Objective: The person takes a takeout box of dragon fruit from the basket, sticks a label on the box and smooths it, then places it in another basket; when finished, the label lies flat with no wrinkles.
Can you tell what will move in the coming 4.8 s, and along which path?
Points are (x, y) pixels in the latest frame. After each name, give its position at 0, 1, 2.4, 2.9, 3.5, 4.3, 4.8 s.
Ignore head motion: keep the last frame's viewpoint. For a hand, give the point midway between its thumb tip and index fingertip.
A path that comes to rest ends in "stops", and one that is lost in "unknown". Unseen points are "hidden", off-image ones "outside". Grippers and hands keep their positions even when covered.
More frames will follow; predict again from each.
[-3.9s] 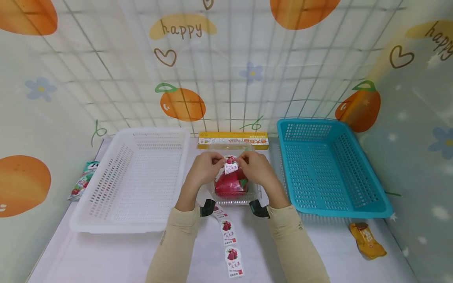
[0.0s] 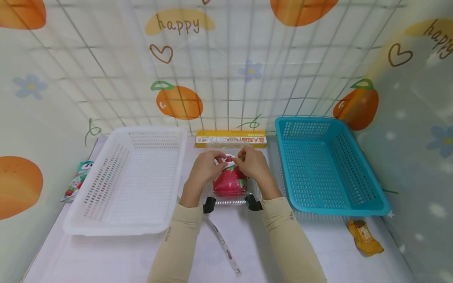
left hand: (225, 162) (227, 163) (224, 178) (223, 176) (223, 181) (215, 181) (214, 179)
right hand: (235, 160) (231, 162) (233, 172) (237, 167) (240, 177) stops

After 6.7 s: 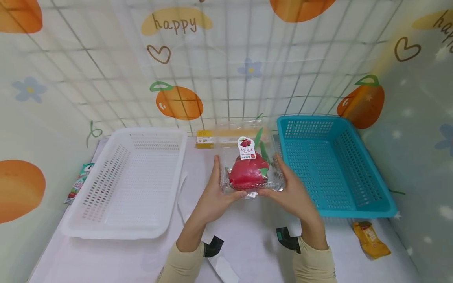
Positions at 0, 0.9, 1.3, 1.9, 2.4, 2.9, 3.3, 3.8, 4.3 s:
dragon fruit label sticker: (246, 148) (282, 141) (297, 140) (310, 138) (313, 138) (320, 138) (324, 139) (327, 140) (326, 143)
clear takeout box of dragon fruit: (249, 160) (283, 155) (299, 153) (312, 152) (315, 151) (321, 150) (324, 151) (327, 152) (327, 154)
left hand: (231, 171) (265, 166) (279, 165) (292, 166) (295, 166) (301, 166) (304, 168) (306, 168) (308, 172)
right hand: (265, 170) (305, 168) (322, 168) (336, 167) (340, 166) (345, 164) (348, 165) (350, 167) (350, 168)

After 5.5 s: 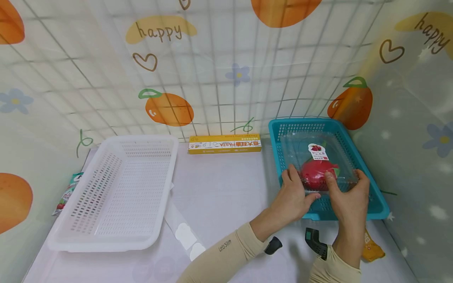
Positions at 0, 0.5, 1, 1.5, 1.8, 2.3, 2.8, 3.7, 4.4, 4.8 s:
right hand: (342, 172) (342, 173) (335, 174) (335, 173) (334, 173) (333, 173) (333, 174) (331, 175) (328, 177) (327, 177)

